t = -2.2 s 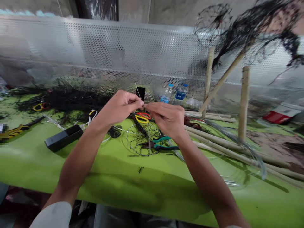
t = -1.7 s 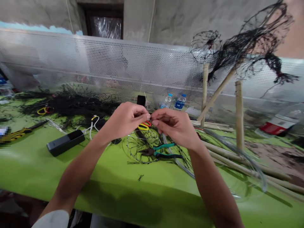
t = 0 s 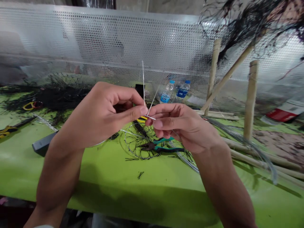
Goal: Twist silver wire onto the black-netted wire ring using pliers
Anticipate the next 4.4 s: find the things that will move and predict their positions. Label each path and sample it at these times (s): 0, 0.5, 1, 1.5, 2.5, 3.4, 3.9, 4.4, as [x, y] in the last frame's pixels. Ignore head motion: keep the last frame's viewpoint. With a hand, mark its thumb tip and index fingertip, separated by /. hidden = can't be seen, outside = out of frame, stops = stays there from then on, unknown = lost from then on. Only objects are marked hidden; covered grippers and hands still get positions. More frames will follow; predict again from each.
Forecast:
thin silver wire: [148, 116] [143, 114] [147, 110] [146, 116] [148, 123] [156, 116] [155, 113] [152, 105]
left hand: [147, 110]/[139, 117] [143, 108]/[139, 117] [148, 106]/[143, 113] [147, 110]/[143, 116] [146, 118]/[142, 127] [142, 116]/[150, 117] [139, 112]/[149, 112] [144, 105]/[148, 105]
right hand: [150, 126]/[148, 117] [144, 121]/[143, 113] [148, 112]/[146, 115] [143, 116]/[147, 117] [149, 126]/[154, 137] [156, 120]/[153, 122] [155, 116]/[154, 113] [158, 110]/[147, 106]

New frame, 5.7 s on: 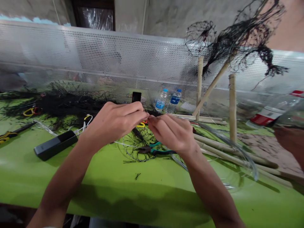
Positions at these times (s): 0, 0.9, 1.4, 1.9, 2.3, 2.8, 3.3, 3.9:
thin silver wire: [148, 117] [148, 121] [147, 118] [147, 119] [148, 125] [147, 123] [148, 118] [150, 121]
left hand: [141, 116]/[145, 116] [138, 119]/[145, 119] [136, 117]/[141, 117] [137, 118]/[144, 119] [138, 122]/[144, 123] unknown
right hand: [151, 121]/[153, 129] [147, 119]/[146, 124] [148, 117]/[150, 118] [153, 116]/[150, 117] [151, 122]/[152, 126] [146, 124]/[151, 125] [148, 120]/[150, 123] [152, 122]/[148, 120]

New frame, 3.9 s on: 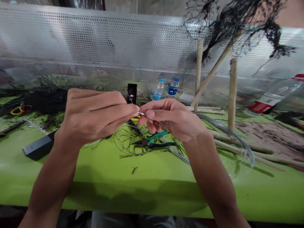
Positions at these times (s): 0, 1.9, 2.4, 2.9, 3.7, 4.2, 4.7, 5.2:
right hand: [144, 114]/[139, 112] [138, 114]/[140, 119] [142, 117]/[139, 124] [140, 115]/[134, 112] [147, 109]/[147, 123] [137, 118]/[145, 122] [139, 115]/[146, 121] [142, 120]/[140, 114]

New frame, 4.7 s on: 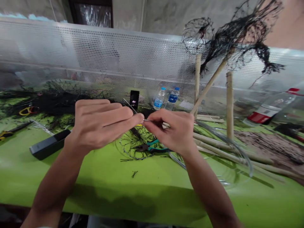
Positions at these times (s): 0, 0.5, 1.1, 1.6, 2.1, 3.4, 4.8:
thin silver wire: [144, 120] [145, 121] [143, 111] [148, 125] [147, 118] [143, 114] [144, 122]
left hand: [135, 119]/[140, 119] [134, 118]/[139, 120] [138, 113]/[139, 113] [139, 123]/[140, 125] [139, 118]/[141, 120] [134, 115]/[136, 114] [139, 120]/[139, 121]
right hand: [142, 120]/[148, 126] [145, 125]/[143, 119] [148, 115]/[141, 114] [150, 125]/[149, 128] [147, 120]/[150, 128] [147, 119]/[140, 119] [141, 124]/[144, 137]

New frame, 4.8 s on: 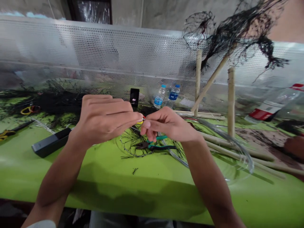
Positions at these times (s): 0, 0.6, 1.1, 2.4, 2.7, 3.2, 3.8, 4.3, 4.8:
left hand: [138, 116]/[138, 118] [134, 115]/[134, 117] [132, 117]/[137, 119] [129, 115]/[139, 117] [132, 116]/[134, 120] [135, 116]/[140, 117] [135, 115]/[134, 117] [136, 119]/[133, 122] [136, 120]/[133, 122]
right hand: [140, 120]/[143, 134] [140, 116]/[131, 129] [138, 116]/[136, 121] [140, 118]/[145, 124] [137, 121]/[146, 127] [140, 123]/[138, 132] [138, 118]/[142, 123] [146, 113]/[144, 125] [139, 121]/[149, 129]

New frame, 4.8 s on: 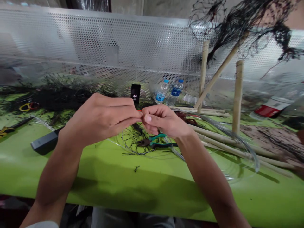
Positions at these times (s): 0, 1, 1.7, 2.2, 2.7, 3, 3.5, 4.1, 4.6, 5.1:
thin silver wire: [143, 116] [143, 119] [138, 113] [140, 112] [141, 120] [142, 115] [142, 114] [138, 114] [136, 113] [142, 120]
left hand: [138, 117]/[134, 120] [137, 119]/[136, 119] [136, 112]/[130, 115] [136, 111]/[132, 112] [133, 117]/[131, 122] [136, 114]/[135, 119] [137, 116]/[132, 115] [133, 114]/[132, 114] [130, 111]/[127, 114] [135, 116]/[132, 119]
right hand: [142, 119]/[152, 127] [144, 128]/[136, 131] [141, 116]/[140, 112] [147, 101]/[140, 112] [136, 125]/[151, 127] [143, 115]/[151, 128] [141, 119]/[135, 123] [136, 119]/[139, 120] [142, 115]/[132, 116] [140, 115]/[145, 128]

